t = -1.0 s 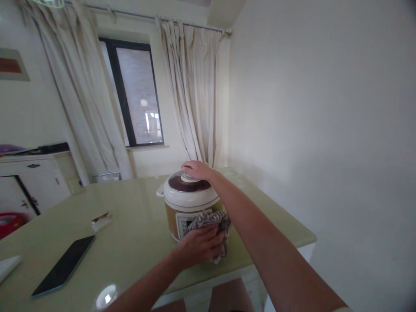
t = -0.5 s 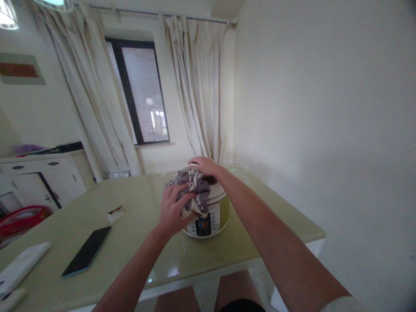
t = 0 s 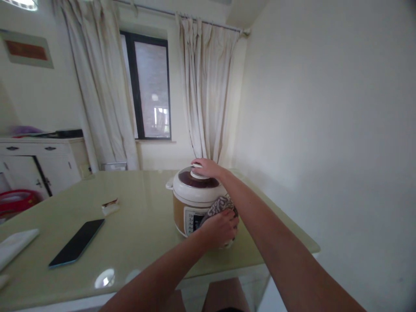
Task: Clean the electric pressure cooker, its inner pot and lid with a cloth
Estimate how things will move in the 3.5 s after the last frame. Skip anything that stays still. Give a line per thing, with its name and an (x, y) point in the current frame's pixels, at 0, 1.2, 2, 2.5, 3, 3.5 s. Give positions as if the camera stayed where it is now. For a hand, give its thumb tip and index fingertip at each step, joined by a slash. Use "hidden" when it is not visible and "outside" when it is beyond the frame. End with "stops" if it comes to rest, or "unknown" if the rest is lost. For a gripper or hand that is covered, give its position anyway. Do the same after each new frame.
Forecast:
grey patterned cloth: (220, 210) (169, 183) (178, 173) (176, 173) (167, 185) (162, 187)
left hand: (231, 233)/(232, 230) (173, 169)/(178, 176) (185, 168)/(185, 168) (186, 166)/(187, 167) (170, 181)/(172, 173) (169, 183)/(167, 179)
right hand: (192, 169)/(191, 164) (196, 157)/(191, 160) stops

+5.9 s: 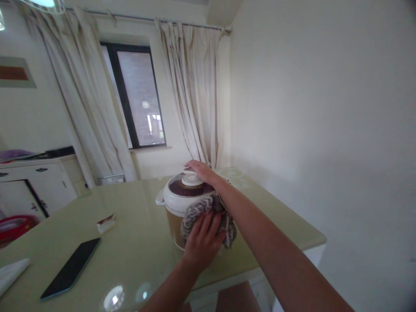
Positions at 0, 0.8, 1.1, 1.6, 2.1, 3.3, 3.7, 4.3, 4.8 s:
grey patterned cloth: (208, 218) (187, 254) (190, 232) (210, 220) (216, 239) (206, 245) (201, 211) (203, 182) (208, 184)
left hand: (219, 237)/(226, 227) (190, 273)/(192, 265) (192, 240)/(196, 238) (225, 234)/(225, 228) (233, 253)/(229, 249) (208, 266)/(216, 264) (212, 229)/(218, 222) (198, 161)/(204, 159) (195, 161)/(204, 168)
right hand: (189, 163)/(184, 169) (188, 163)/(184, 170) (188, 160)/(184, 170) (187, 162)/(184, 171) (189, 160)/(185, 170) (204, 155)/(198, 158) (222, 227)/(215, 213) (205, 188)/(209, 170) (199, 188)/(207, 172)

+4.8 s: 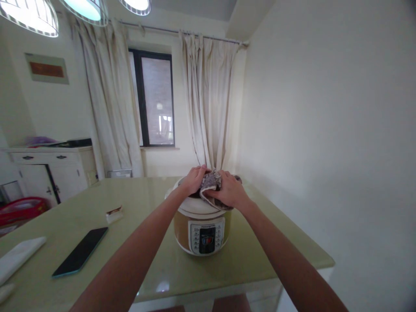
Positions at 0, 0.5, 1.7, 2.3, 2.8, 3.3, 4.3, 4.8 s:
grey patterned cloth: (215, 189) (221, 179) (211, 192) (207, 201) (229, 200) (197, 219) (219, 223) (218, 220)
right hand: (206, 191)/(216, 177) (217, 180)/(223, 174) (204, 192)/(209, 181) (202, 200)/(208, 186) (227, 197)/(230, 190) (192, 225)/(193, 207) (220, 223)/(227, 209) (216, 218)/(219, 206)

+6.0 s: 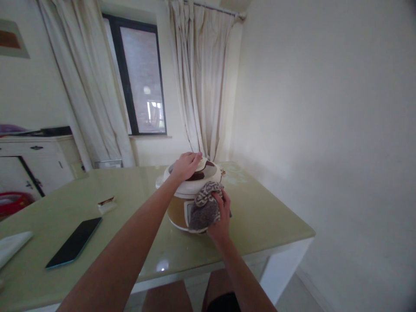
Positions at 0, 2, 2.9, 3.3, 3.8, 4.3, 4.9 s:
grey patterned cloth: (207, 207) (191, 227) (190, 232) (208, 212) (191, 232) (219, 173) (207, 178)
left hand: (200, 153)/(201, 159) (199, 152)/(201, 159) (199, 151)/(201, 159) (199, 152)/(201, 159) (197, 149)/(201, 158) (191, 146)/(201, 156) (194, 150)/(201, 157)
right hand: (208, 210)/(212, 194) (188, 229)/(187, 216) (188, 234)/(188, 222) (214, 216)/(215, 200) (191, 232)/(190, 221) (212, 165)/(218, 164) (204, 175)/(207, 168)

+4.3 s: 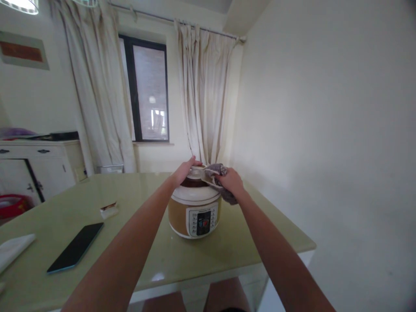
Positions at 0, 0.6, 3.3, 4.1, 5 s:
grey patterned cloth: (220, 181) (209, 185) (228, 198) (187, 238) hidden
right hand: (214, 174)/(219, 172) (206, 183)/(209, 176) (225, 189)/(220, 187) (173, 242)/(169, 239) unknown

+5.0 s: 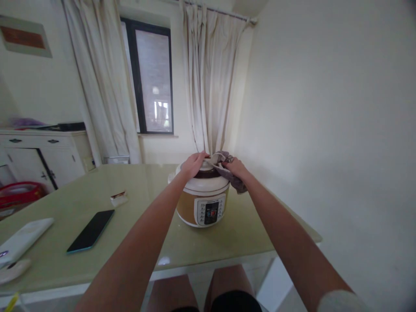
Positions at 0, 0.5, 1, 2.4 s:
grey patterned cloth: hidden hidden (232, 205) (199, 221)

